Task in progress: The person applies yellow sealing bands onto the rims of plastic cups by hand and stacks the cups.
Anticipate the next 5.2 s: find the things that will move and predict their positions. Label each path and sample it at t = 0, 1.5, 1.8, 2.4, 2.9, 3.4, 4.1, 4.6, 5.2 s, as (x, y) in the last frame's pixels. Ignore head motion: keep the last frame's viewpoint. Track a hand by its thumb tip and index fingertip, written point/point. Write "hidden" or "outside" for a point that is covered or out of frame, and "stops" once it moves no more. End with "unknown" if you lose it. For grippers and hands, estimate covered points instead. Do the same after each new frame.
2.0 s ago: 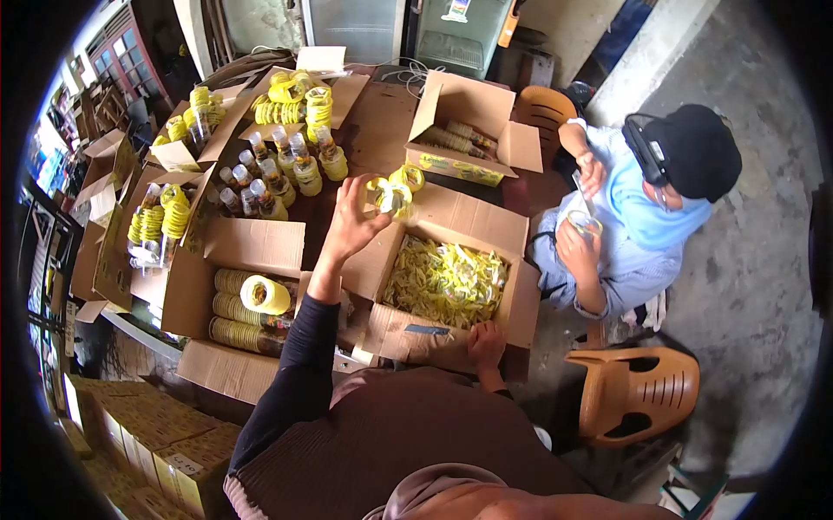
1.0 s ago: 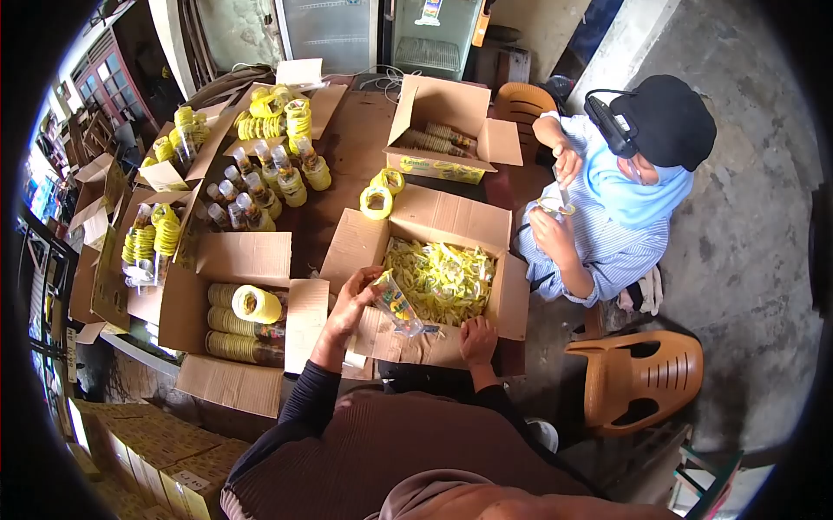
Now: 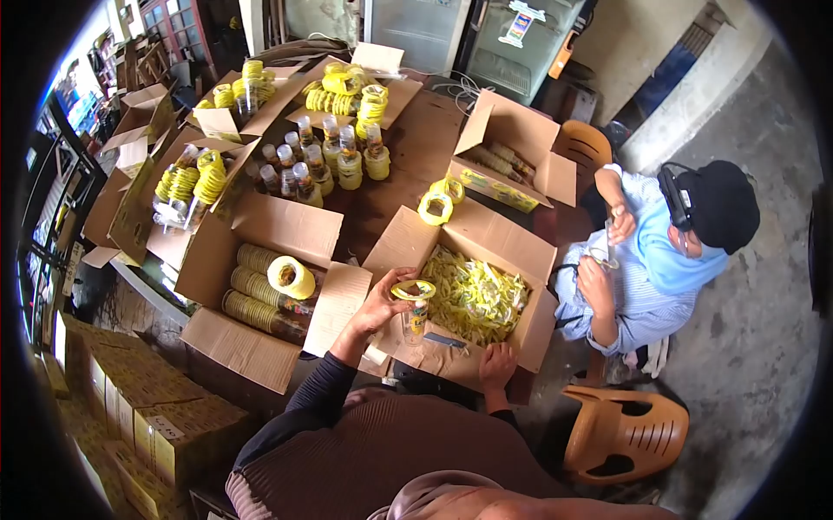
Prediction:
clear plastic cup with yellow rim: (414, 307) (460, 312) (481, 338) (480, 346) (481, 336) (471, 333) (479, 345) (481, 332) (487, 337)
left hand: (420, 303)/(415, 268) (471, 333)/(463, 288) (484, 351)/(486, 318) (483, 366)/(482, 339) (490, 342)/(483, 319) (469, 345)/(466, 312) (485, 364)/(475, 338) (490, 342)/(475, 313) (485, 355)/(481, 322)
right hand: (488, 343)/(491, 347) (502, 332)/(506, 328) (494, 333)/(500, 326) (490, 334)/(493, 331) (487, 306)/(485, 308) (496, 316)/(498, 310) (485, 335)/(491, 330) (515, 292)/(513, 295) (490, 330)/(498, 321)

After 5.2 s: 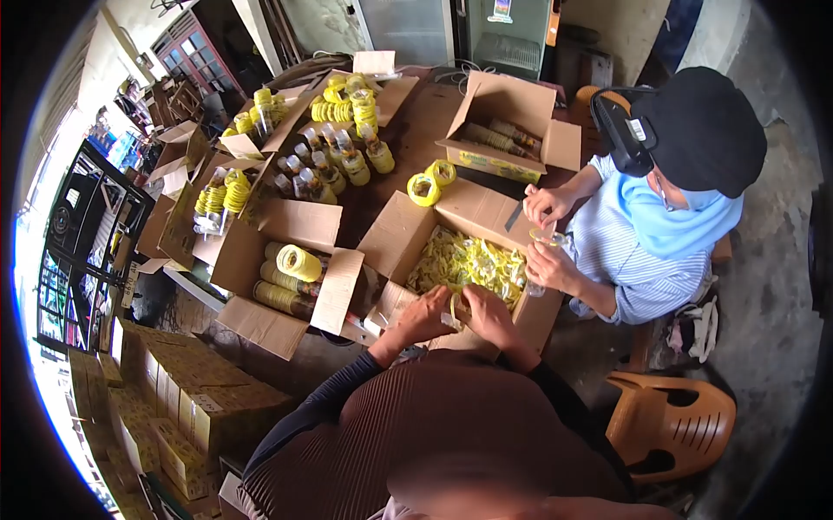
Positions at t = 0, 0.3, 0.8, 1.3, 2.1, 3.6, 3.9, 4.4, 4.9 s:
clear plastic cup with yellow rim: (456, 308) (452, 315) (457, 317) (431, 292) (459, 300) (446, 303) (447, 302) (444, 311) (451, 333)
left hand: (455, 326)/(450, 293) (456, 340)/(457, 302) (463, 333)/(449, 313) (441, 310)/(425, 277) (465, 326)/(455, 283) (454, 315)/(444, 282) (450, 307)/(439, 277) (444, 329)/(450, 308) (458, 347)/(462, 335)
right hand: (457, 300)/(468, 292) (453, 303)/(461, 298) (458, 300)/(462, 299) (495, 294)/(495, 286) (468, 293)/(471, 287) (454, 292)/(462, 294) (455, 303)/(463, 301) (461, 315)/(460, 310) (475, 335)/(474, 331)

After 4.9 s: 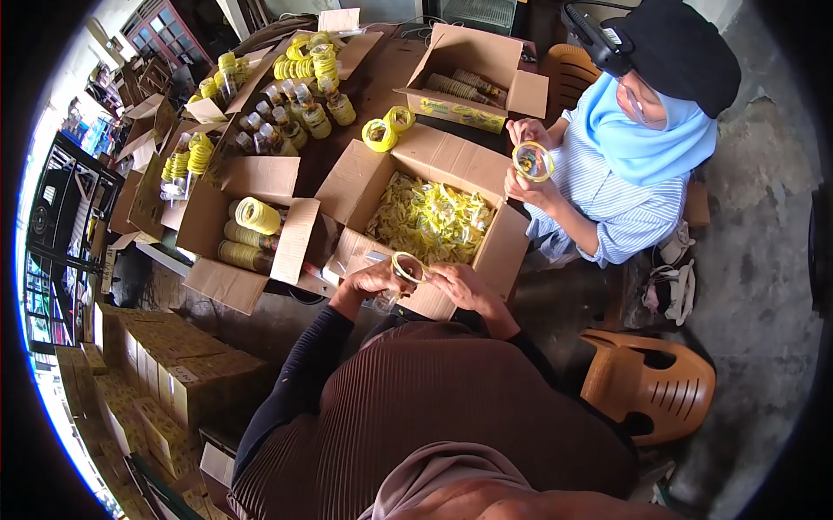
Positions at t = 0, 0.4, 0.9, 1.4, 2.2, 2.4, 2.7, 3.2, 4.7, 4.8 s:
clear plastic cup with yellow rim: (404, 273) (413, 279) (417, 271) (424, 265) (438, 253) (432, 255) (433, 251) (424, 257) (406, 281) (407, 281)
left hand: (410, 288)/(417, 276) (424, 295)/(430, 279) (431, 280)/(416, 261) (438, 278)/(421, 260) (438, 265)/(442, 258) (432, 268)/(442, 257) (440, 264)/(442, 256) (444, 277)/(418, 222) (424, 297)/(412, 255) (425, 299)/(411, 256)
right hand: (428, 275)/(429, 271) (438, 278)/(441, 273) (440, 268)/(446, 268) (444, 262)/(447, 257) (453, 256)/(459, 257) (455, 250)/(459, 253) (454, 245)/(459, 247) (449, 248)/(450, 260) (458, 247)/(471, 244) (461, 243)/(468, 236)

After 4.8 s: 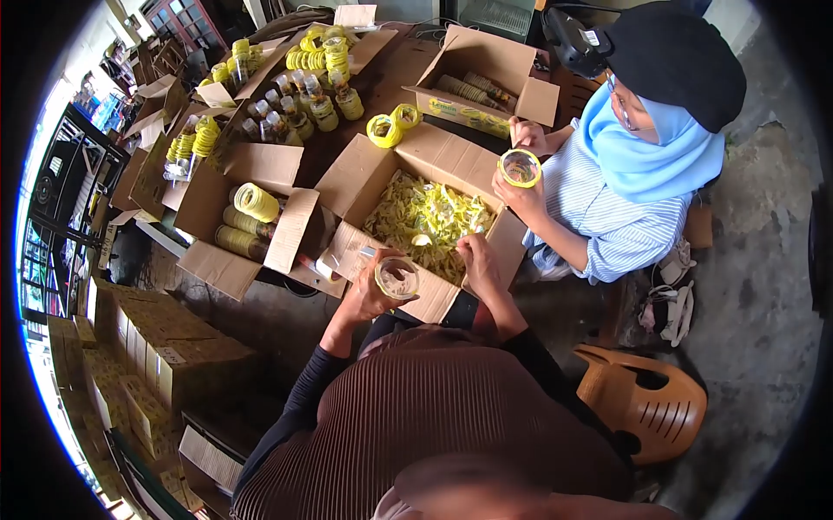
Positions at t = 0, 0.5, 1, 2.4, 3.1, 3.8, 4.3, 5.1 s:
clear plastic cup with yellow rim: (397, 278) (354, 266) (357, 269) (367, 216) (367, 221) (361, 226) (369, 233) (381, 234)
small metal blade: (368, 252) (368, 252) (381, 249) (390, 222) (388, 223) (387, 252) (378, 245) (378, 245)
left hand: (414, 298)/(403, 253) (377, 275)/(350, 237) (377, 278)/(352, 257) (377, 229)/(371, 206) (376, 233)/(373, 206) (369, 239)/(366, 208) (369, 251)/(366, 212) (385, 251)/(387, 221)
right hand: (457, 246)/(464, 239) (423, 253)/(420, 232) (393, 255)/(395, 247) (407, 242)/(408, 233) (410, 246)/(413, 239) (402, 263)/(405, 254) (398, 229)/(398, 221) (414, 230)/(410, 229)

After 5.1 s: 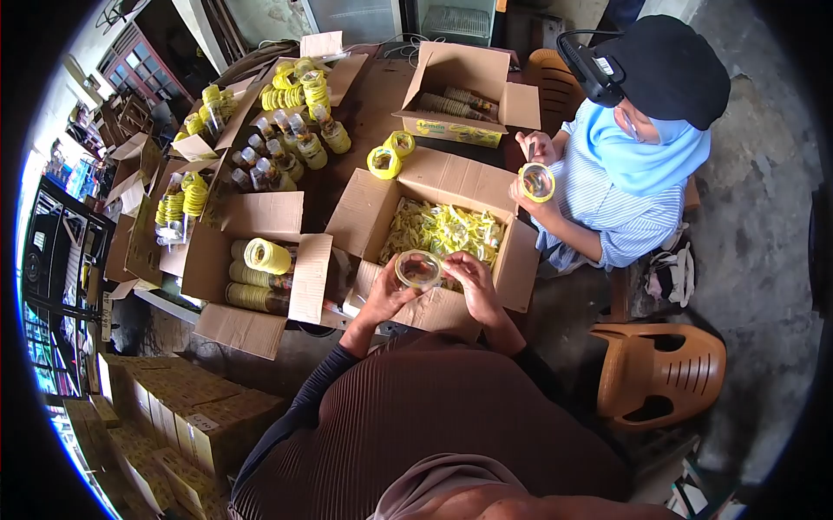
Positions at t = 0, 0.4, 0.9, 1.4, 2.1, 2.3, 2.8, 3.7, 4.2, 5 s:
clear plastic cup with yellow rim: (418, 270) (406, 289) (426, 268) (443, 270) (455, 273) (457, 275) (446, 287) (440, 288) (396, 281) (224, 252)
left hand: (426, 286)/(419, 257) (397, 267)/(422, 260) (433, 283)/(429, 251) (446, 284)/(437, 252) (456, 286)/(446, 252) (461, 286)/(446, 256) (455, 295)/(432, 272) (457, 296)/(438, 268) (405, 283)/(371, 255) (240, 249)/(212, 238)
right hand: (448, 260)/(443, 260) (451, 264)/(451, 265) (465, 273)/(466, 265) (466, 285)/(466, 283) (475, 276)/(476, 276) (480, 280)/(485, 275) (473, 298)/(477, 289) (497, 272)/(495, 267) (478, 291)/(480, 285) (415, 303)/(415, 296)

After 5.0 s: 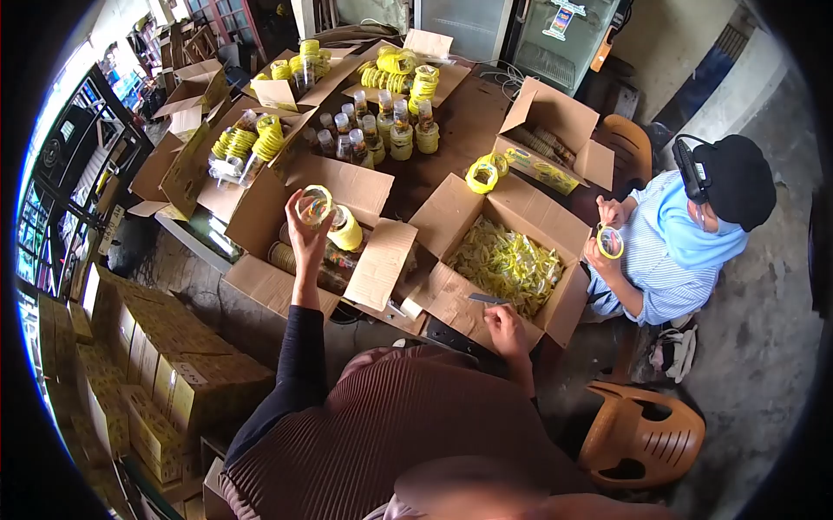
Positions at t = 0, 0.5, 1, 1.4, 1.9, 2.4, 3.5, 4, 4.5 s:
clear plastic cup with yellow rim: (314, 207) (336, 220) stops
clear plastic cup with yellow rim: (482, 175) (482, 175) (482, 175) (482, 175) (482, 175) (482, 175) (488, 173) (522, 272) (516, 282)
left hand: (332, 210)/(302, 188) (349, 232)/(323, 199) (355, 217)/(345, 192) (353, 215)/(345, 193) (419, 198)/(420, 173) (482, 194)/(490, 154) (486, 184)/(496, 151) (517, 285)/(530, 242) (504, 300)/(509, 261)
right hand: (487, 315)/(489, 309) (496, 330)/(520, 308) (494, 332)/(522, 309) (496, 333)/(523, 310) (491, 334)/(521, 311) (491, 334)/(520, 311) (510, 327)/(525, 306) (528, 271)/(539, 259) (526, 279)/(543, 267)

